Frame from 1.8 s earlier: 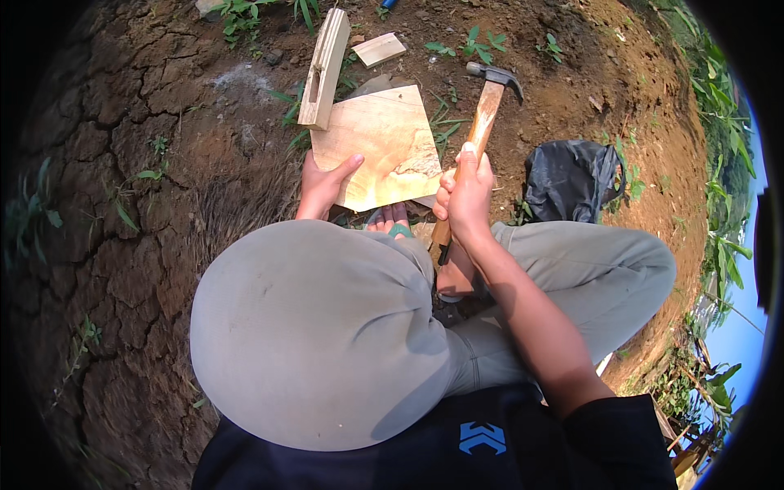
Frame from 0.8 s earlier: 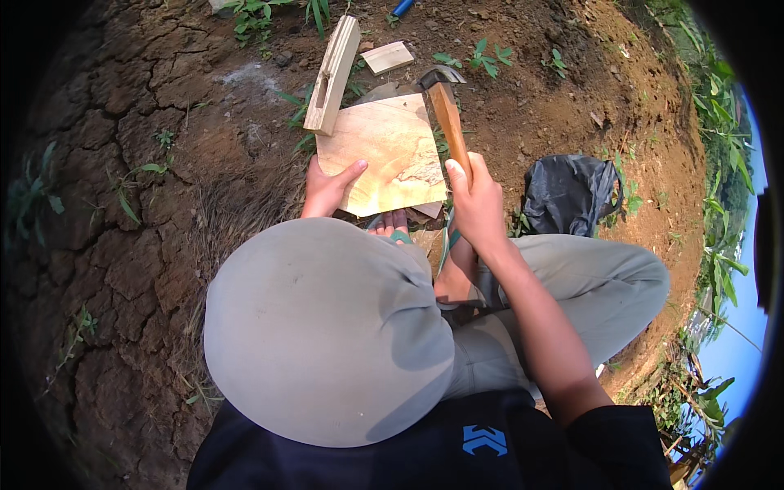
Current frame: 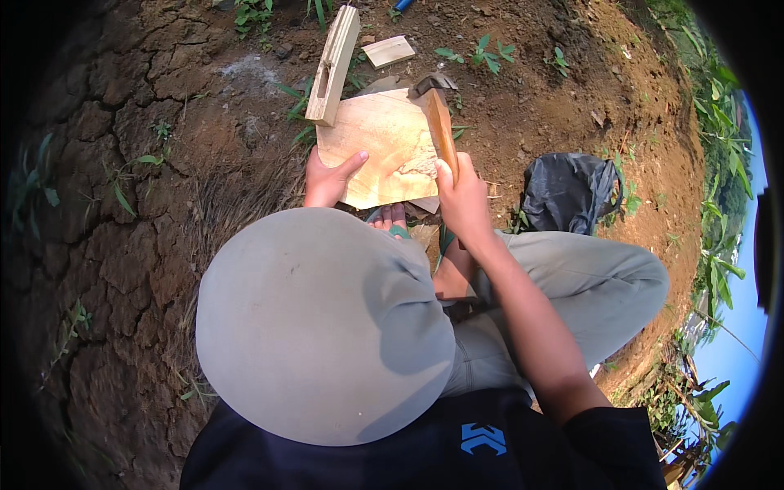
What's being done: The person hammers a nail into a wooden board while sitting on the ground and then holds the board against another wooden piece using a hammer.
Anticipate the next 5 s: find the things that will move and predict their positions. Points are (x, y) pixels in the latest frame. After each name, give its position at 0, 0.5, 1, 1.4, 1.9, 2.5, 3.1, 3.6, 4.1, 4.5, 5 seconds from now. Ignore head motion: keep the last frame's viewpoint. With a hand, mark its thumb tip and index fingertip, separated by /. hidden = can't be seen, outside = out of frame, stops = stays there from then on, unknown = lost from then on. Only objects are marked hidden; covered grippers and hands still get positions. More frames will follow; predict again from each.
claw hammer with wooden handle: (441, 126) (470, 113) (460, 117) (469, 122) (469, 118) (460, 117) (449, 129) (457, 130) (443, 129) (458, 125) (440, 137)
slotted wooden piece: (332, 66) (332, 64) (339, 58) (339, 58) (339, 53) (343, 50) (348, 48) (344, 49) stops
left hand: (365, 154)/(347, 141) (367, 151)/(348, 138) (362, 149)/(346, 136) (365, 146)/(349, 134) (364, 144)/(350, 130) (368, 140)/(353, 127) (372, 138)/(360, 128) (359, 143)/(343, 133) (350, 141)/(309, 120) (371, 134)/(311, 124) (371, 132)/(313, 123)
right hand: (441, 166)/(450, 162) (450, 159)/(460, 157) (456, 156)/(463, 156) (451, 162)/(459, 164) (455, 161)/(467, 160) (458, 158)/(467, 156) (455, 164)/(465, 164) (451, 167)/(458, 167) (448, 172)/(458, 172) (461, 174)/(471, 173) (449, 178)/(463, 176)

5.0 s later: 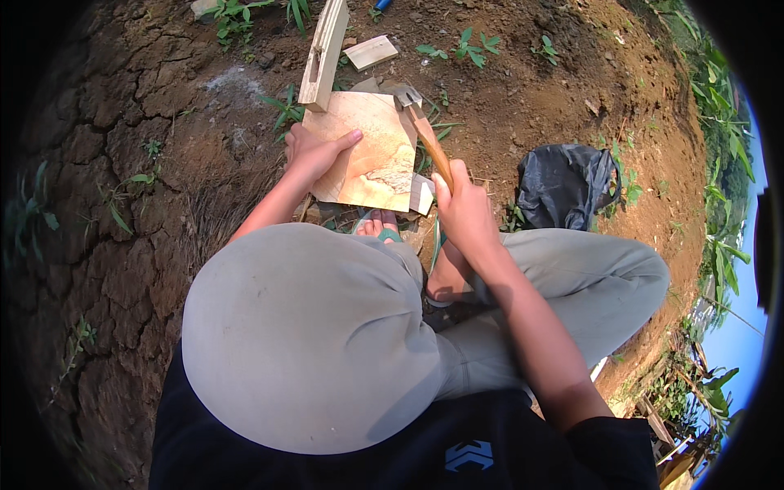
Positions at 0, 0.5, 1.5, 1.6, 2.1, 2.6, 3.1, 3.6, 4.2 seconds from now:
claw hammer with wooden handle: (428, 137) (430, 133) (480, 109) (487, 106) (439, 128) (445, 119) (438, 111) stops
slotted wooden piece: (323, 54) (323, 56) (322, 53) (319, 54) (312, 60) (346, 55) (373, 79) (390, 75) (385, 78)
left hand: (360, 135)/(302, 129) (360, 137)/(304, 128) (351, 133)/(304, 116) (353, 134)/(296, 110) (318, 73)/(280, 67) (331, 78)/(330, 47) (330, 98)/(354, 70) (385, 96)/(391, 70) (376, 96)/(377, 81)
right hand: (438, 179)/(454, 177) (439, 176)/(453, 171) (461, 155)/(471, 164) (455, 143)/(472, 153) (398, 174)/(427, 168) (400, 162)/(431, 158) (402, 156)/(431, 147) stops

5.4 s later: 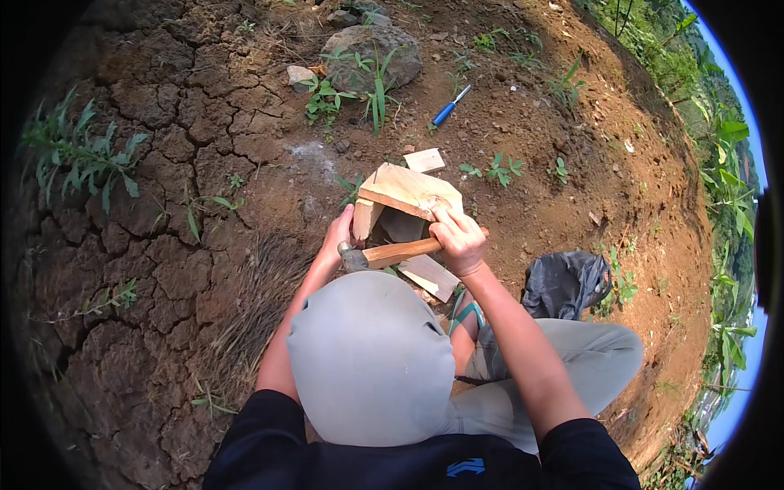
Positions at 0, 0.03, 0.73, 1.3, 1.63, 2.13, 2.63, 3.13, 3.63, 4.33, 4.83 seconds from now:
claw hammer with wooden handle: (394, 254) (393, 257) (422, 268) (434, 261) (399, 209) (386, 186) (407, 203) (409, 198) (406, 223) (441, 250) (478, 229)
wide wooden board with a knot: (410, 192) (409, 194) (416, 179) (367, 175) (310, 177) (290, 173) (310, 181) (301, 168) (283, 164) (335, 159) (384, 161)
slotted wooden piece: (365, 218) (364, 223) (370, 217) (348, 231) (317, 239) (302, 237) (310, 251) (309, 239) (293, 232) (322, 230) (361, 228)
gray angular stone: (402, 225) (402, 225) (402, 225) (402, 225) (402, 225) (409, 202) (424, 210) (417, 213) (422, 215) (433, 231) (439, 228)
left hand: (345, 200)/(364, 213) (342, 204)/(362, 218) (369, 179)/(369, 198) (325, 209)/(345, 210) (283, 234)/(307, 218) (269, 236)/(286, 214) (276, 246)/(291, 221) (272, 236)/(292, 211) (258, 232)/(275, 204) (285, 220)/(306, 201) (331, 210)/(352, 197)
right hand: (436, 230)/(438, 228) (434, 232)/(436, 231) (453, 234)/(459, 233) (465, 232)/(467, 231) (402, 238)/(425, 232) (376, 230)/(403, 212) (415, 244)/(434, 220) (420, 243)/(437, 210) (450, 230)/(435, 212) (456, 223)/(446, 221) (459, 265)/(470, 264)

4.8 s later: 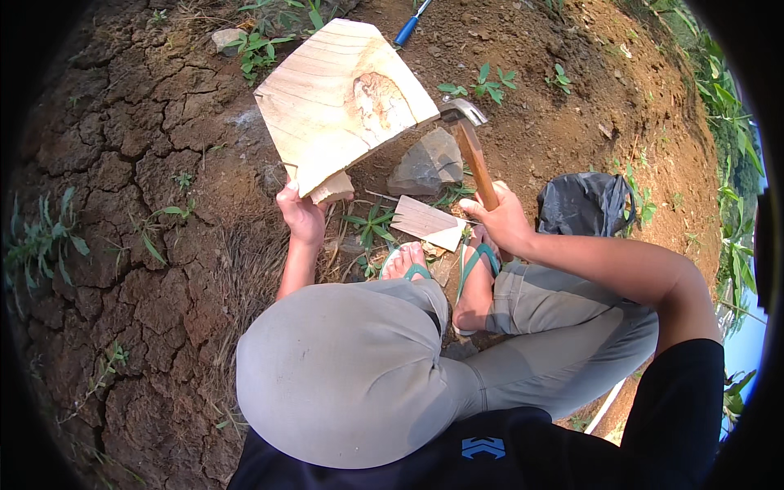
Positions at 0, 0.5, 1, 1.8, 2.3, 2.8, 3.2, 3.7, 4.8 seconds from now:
claw hammer with wooden handle: (475, 159) (466, 139) (440, 110) (379, 95) (418, 97) (460, 107) (414, 111) (514, 164) (468, 174)
wide wooden board with a knot: (341, 102) (293, 134) (347, 125) (322, 130) (355, 121) (379, 115) (254, 125) (223, 140) (281, 119)
slotted wooden piece: (332, 189) (309, 218) (345, 212) (344, 209) (359, 208) (373, 196) (285, 200) (259, 208) (301, 205)
gray angular stone: (428, 165) (422, 160) (420, 172) (414, 162) (424, 172) (429, 175) (410, 160) (401, 177) (401, 177)
left hand: (289, 180)/(313, 154) (261, 217)/(282, 184) (290, 203)/(316, 175) (284, 213)/(307, 178) (303, 198)/(332, 173) (324, 179)/(346, 161) (238, 207)/(259, 167) (220, 216)/(237, 177) (258, 204)/(278, 170)
right hand: (459, 207)/(473, 202) (411, 157)/(453, 164) (409, 159)/(440, 128) (380, 141)/(398, 107) (405, 148)/(430, 125) (435, 152)/(464, 132) (413, 140)/(435, 134) (502, 173)/(496, 184) (471, 186)/(471, 192)

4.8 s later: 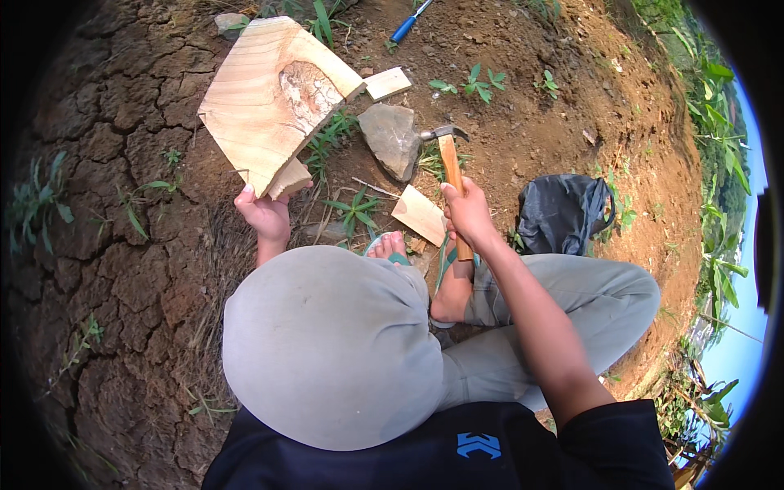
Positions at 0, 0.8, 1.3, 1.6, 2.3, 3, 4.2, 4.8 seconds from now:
claw hammer with wooden handle: (451, 168) (496, 152) (440, 132) (404, 171) (394, 161) (386, 169) (421, 180) (528, 113)
wide wooden board with a knot: (276, 100) (379, 117) (379, 120) (385, 116) stops
slotted wooden piece: (290, 179) (375, 183) stops
left hand: (244, 185)/(266, 154) (356, 167)/(350, 148) (368, 174)/(355, 150) (371, 173)/(343, 140) (350, 146)/(341, 143) (350, 149)/(348, 147) (356, 102)/(341, 96) (324, 130)/(320, 131)
right hand: (453, 180)/(453, 186) (487, 167)/(490, 181) (442, 176)/(454, 152) (426, 218)/(434, 188) (424, 208)/(426, 179) (419, 214)/(418, 187) (440, 220)/(446, 207) (576, 180)/(579, 161)

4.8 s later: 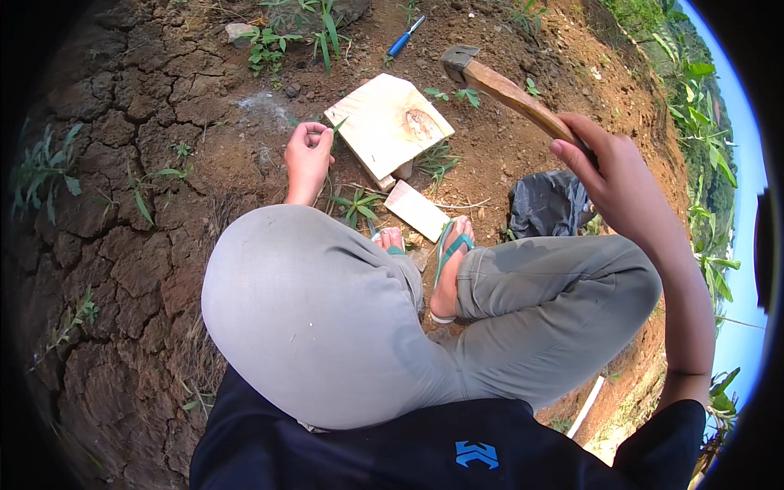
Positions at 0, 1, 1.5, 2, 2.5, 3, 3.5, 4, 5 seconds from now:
claw hammer with wooden handle: (514, 98) (415, 78) (680, 72) (581, 64) (491, 76) (412, 107) (400, 105) (407, 104) (378, 95)
wide wooden board with a knot: (388, 122) (388, 122) (388, 122) (388, 122) (388, 122) (388, 122) (376, 124) (376, 126) (360, 115)
slotted wooden piece: (382, 180) (382, 180) (382, 180) (382, 180) (382, 180) (382, 180) (372, 168) (369, 175) hidden
left hand: (331, 130)/(326, 132) (348, 147)/(349, 150) (339, 119)/(341, 118) (190, 171)/(188, 168) (285, 173)/(282, 184) (310, 131)/(306, 143) (329, 158)/(328, 172) (341, 168)/(338, 169) (339, 148)/(330, 141)
right hand: (558, 147)/(560, 136) (469, 106)/(470, 102) (707, 103)/(696, 74) unknown

